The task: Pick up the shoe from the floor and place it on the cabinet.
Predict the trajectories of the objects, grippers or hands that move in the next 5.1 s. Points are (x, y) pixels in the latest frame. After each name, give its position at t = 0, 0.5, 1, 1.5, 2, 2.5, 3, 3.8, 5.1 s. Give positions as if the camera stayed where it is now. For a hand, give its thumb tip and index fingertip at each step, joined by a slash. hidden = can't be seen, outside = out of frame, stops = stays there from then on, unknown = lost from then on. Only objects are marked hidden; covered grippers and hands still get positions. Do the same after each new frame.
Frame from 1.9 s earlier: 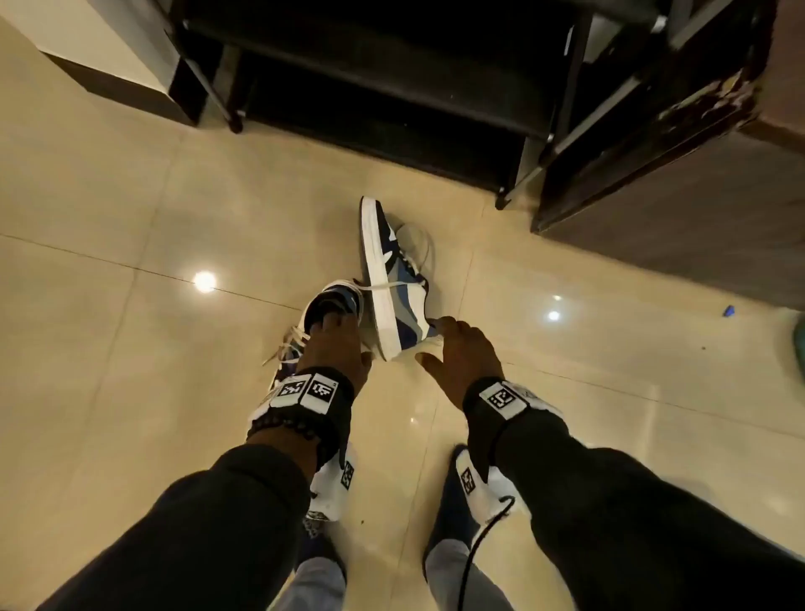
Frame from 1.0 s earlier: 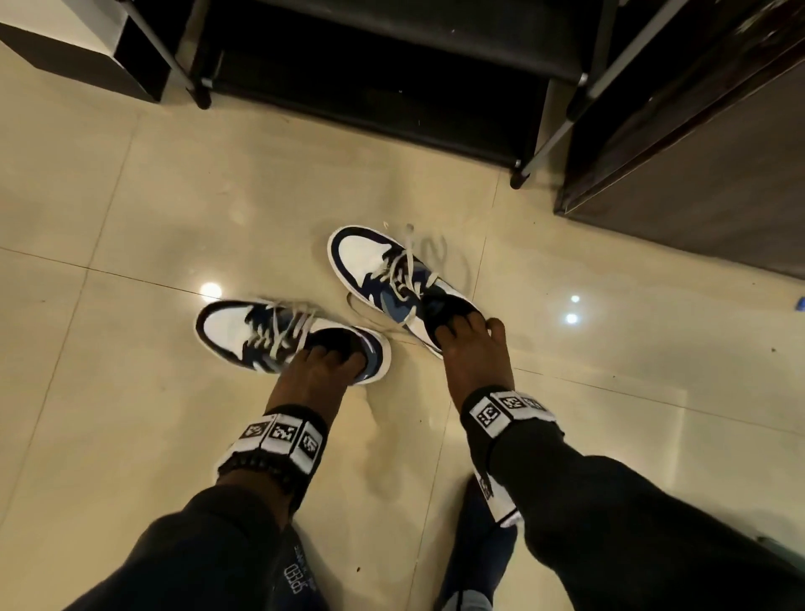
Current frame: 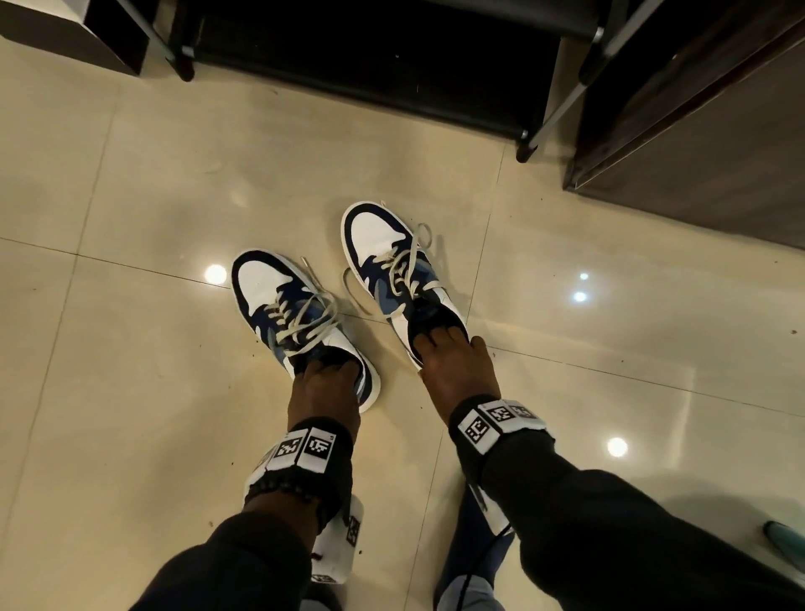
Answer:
blue and white sneaker: (402, 280) (424, 299) (777, 285) hidden outside hidden hidden outside outside
blue and white sneaker: (302, 328) (328, 301) (389, 310) (389, 310) (389, 310) (360, 314) (353, 334) hidden outside
left hand: (351, 390)/(353, 374) (374, 376)/(357, 347) (598, 332)/(615, 281) outside outside (417, 395)/(363, 361) (363, 407)/(361, 382) unknown
right hand: (435, 377)/(425, 345) (455, 389)/(442, 363) (793, 494)/(804, 408) unknown

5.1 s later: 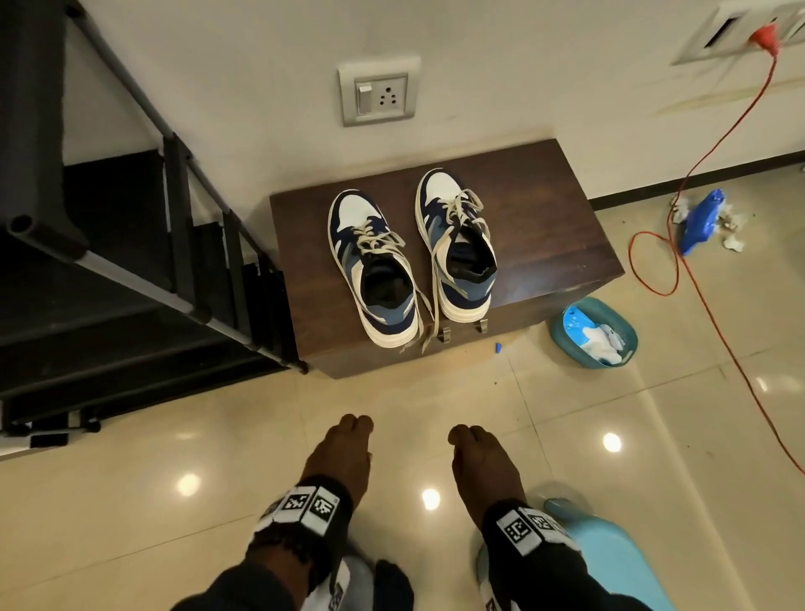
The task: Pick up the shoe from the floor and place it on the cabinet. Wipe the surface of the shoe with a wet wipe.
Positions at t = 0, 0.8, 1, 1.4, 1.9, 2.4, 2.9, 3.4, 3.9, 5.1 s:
white wet wipe: (600, 344) (600, 344) (600, 344) (600, 344) (600, 344) (600, 344) (600, 344) (600, 344) (597, 336) (681, 245)
left hand: (369, 446)/(372, 419) (416, 369)/(419, 360) (430, 367)/(433, 363) (482, 376)/(482, 375) (485, 363)/(483, 361) (493, 355)/(492, 353) (512, 353)/(511, 352) (502, 368)/(498, 363) (514, 358)/(508, 355) (570, 298)/(576, 295)
right hand: (463, 453)/(448, 436) (482, 343)/(475, 339) (471, 348)/(476, 345) (488, 370)/(485, 371) (493, 357)/(483, 356) (500, 351)/(492, 346) (539, 356)/(536, 355) (609, 324)/(606, 322) (591, 347)/(598, 335) (723, 234)/(697, 231)

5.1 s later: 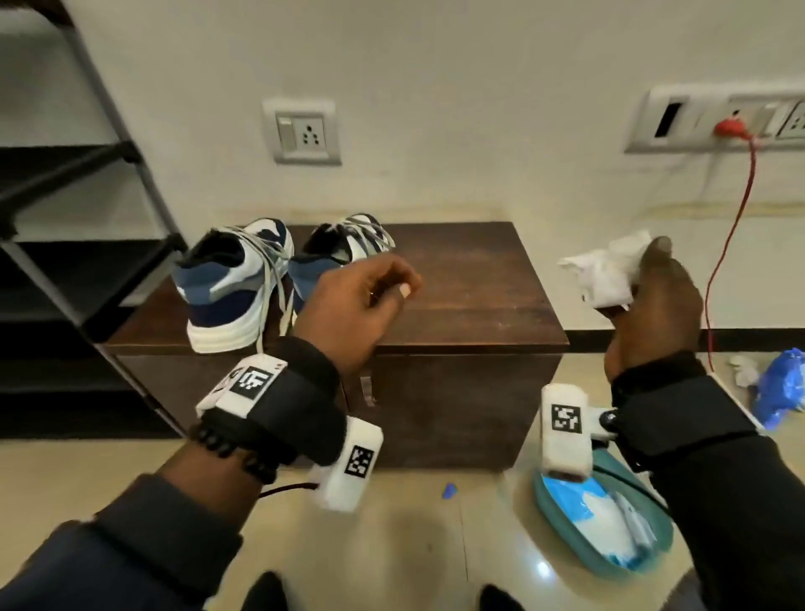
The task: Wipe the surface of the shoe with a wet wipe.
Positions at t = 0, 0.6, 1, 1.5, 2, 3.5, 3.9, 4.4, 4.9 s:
blue and white sneaker: (337, 249) (361, 257) (328, 253) (304, 280) (303, 281) (326, 298) (338, 297) (343, 261) (360, 301)
white wet wipe: (606, 271) (425, 261) (373, 276) (328, 305) (317, 325) (344, 301) (358, 274) (364, 276) (392, 235)
left hand: (412, 299)/(423, 297) (360, 283)/(337, 277) (329, 280)/(328, 254) (303, 288)/(310, 274) (294, 277)/(313, 287) (307, 272)/(328, 278) (321, 273)/(336, 263) (331, 287)/(342, 261) (361, 320)/(380, 305)
right hand: (667, 254)/(633, 257) (424, 262)/(438, 238) (377, 284)/(368, 259) (340, 314)/(321, 302) (329, 324)/(305, 315) (345, 317)/(325, 287) (366, 301)/(353, 279) (365, 277)/(352, 263) (402, 223)/(412, 204)

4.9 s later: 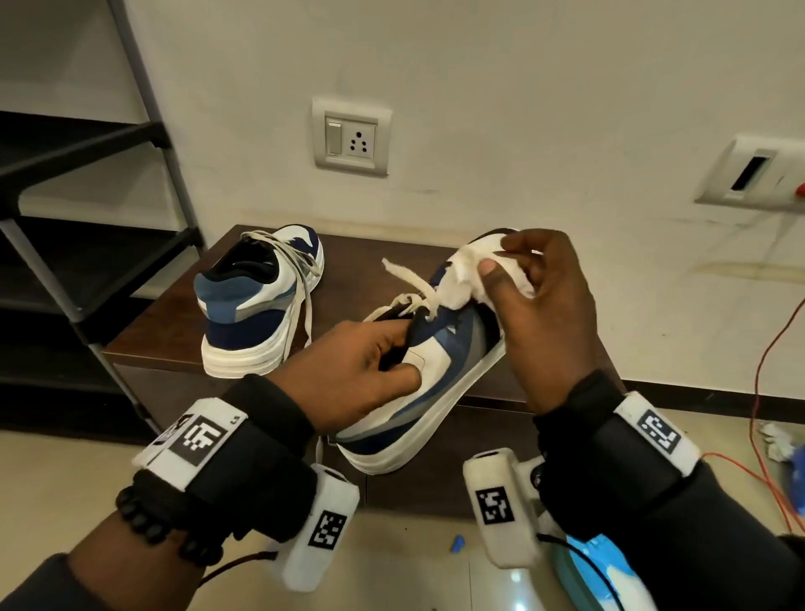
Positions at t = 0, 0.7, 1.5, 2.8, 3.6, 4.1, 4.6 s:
blue and white sneaker: (430, 353) (403, 321) (404, 315) (390, 321) (391, 333) (404, 330) (406, 320)
white wet wipe: (473, 275) (403, 323) (370, 328) (421, 291) (405, 329) (430, 283) (463, 271)
left hand: (425, 373)/(444, 354) (403, 346)/(389, 357) (395, 387)/(413, 341) (380, 374)/(395, 320) (395, 307)/(406, 297) (388, 353)/(409, 324) (392, 353)/(410, 329)
right hand: (486, 262)/(500, 241) (416, 337)/(407, 314) (396, 334)/(386, 312) (421, 322)/(416, 300) (406, 341)/(396, 312) (446, 307)/(435, 285) (466, 291)/(464, 271)

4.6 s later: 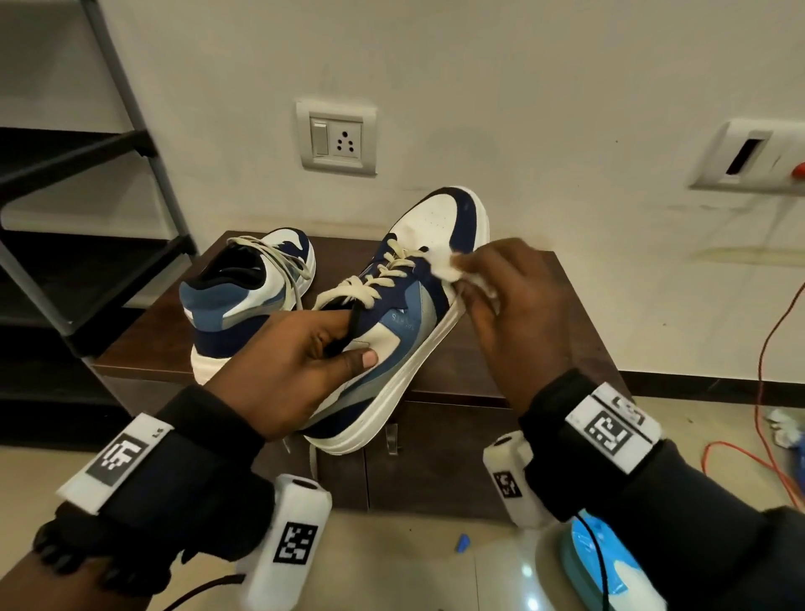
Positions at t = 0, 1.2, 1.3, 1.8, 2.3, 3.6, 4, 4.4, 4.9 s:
blue and white sneaker: (392, 321) (361, 312) (358, 322) (364, 313) (357, 350) (369, 356) (376, 352) stops
white wet wipe: (450, 268) (418, 308) (387, 335) (340, 377) (400, 317) (430, 343) (451, 331) (493, 322) (493, 337)
left hand: (379, 355)/(398, 330) (340, 320)/(350, 292) (340, 321)/(350, 295) (340, 334)/(345, 315) (363, 314)/(352, 303) (395, 345)/(381, 319) (402, 345)/(393, 306) (398, 342)/(395, 309) (396, 333)/(393, 306)
right hand: (454, 289)/(452, 268) (413, 315)/(406, 299) (400, 333)/(391, 318) (362, 390)/(352, 377) (404, 348)/(396, 323) (429, 347)/(424, 336) (458, 343)/(451, 332) (497, 323)/(490, 313) (490, 341)/(491, 333)

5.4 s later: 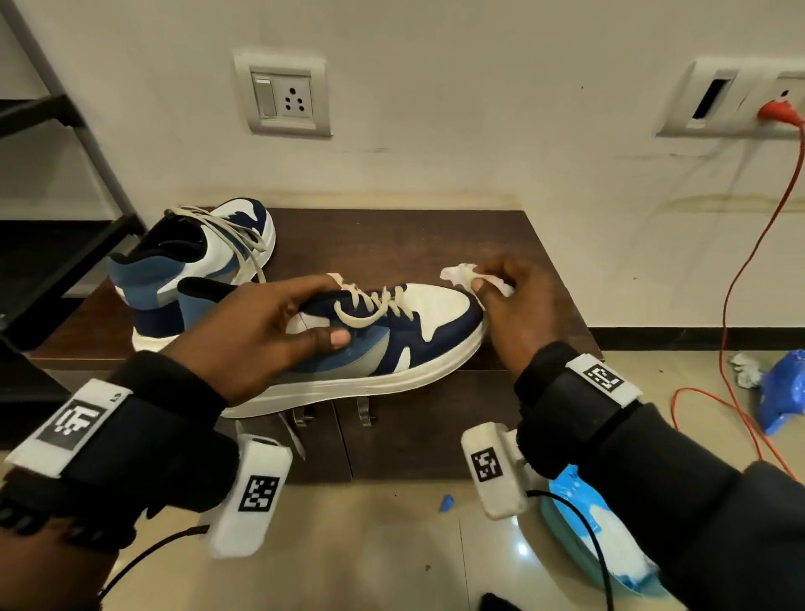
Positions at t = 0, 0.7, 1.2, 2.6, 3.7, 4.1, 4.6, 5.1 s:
blue and white sneaker: (346, 343) (339, 340) (330, 339) (337, 337) (366, 319) (373, 317) (370, 313) (368, 312)
white wet wipe: (473, 278) (431, 302) (412, 300) (435, 306) (439, 299) (456, 303) (438, 304) (436, 322)
left hand: (349, 336)/(357, 294) (366, 288)/(355, 300) (316, 240)/(332, 296) (366, 300)/(361, 296) (385, 302)/(366, 282) (354, 297)/(346, 258) (350, 297)/(345, 247) (334, 297)/(337, 244)
right hand: (487, 273)/(481, 266) (428, 304)/(424, 288) (408, 311)/(411, 302) (439, 323)/(440, 308) (447, 320)/(434, 311) (461, 315)/(443, 307) (445, 320)/(429, 309) (452, 330)/(434, 320)

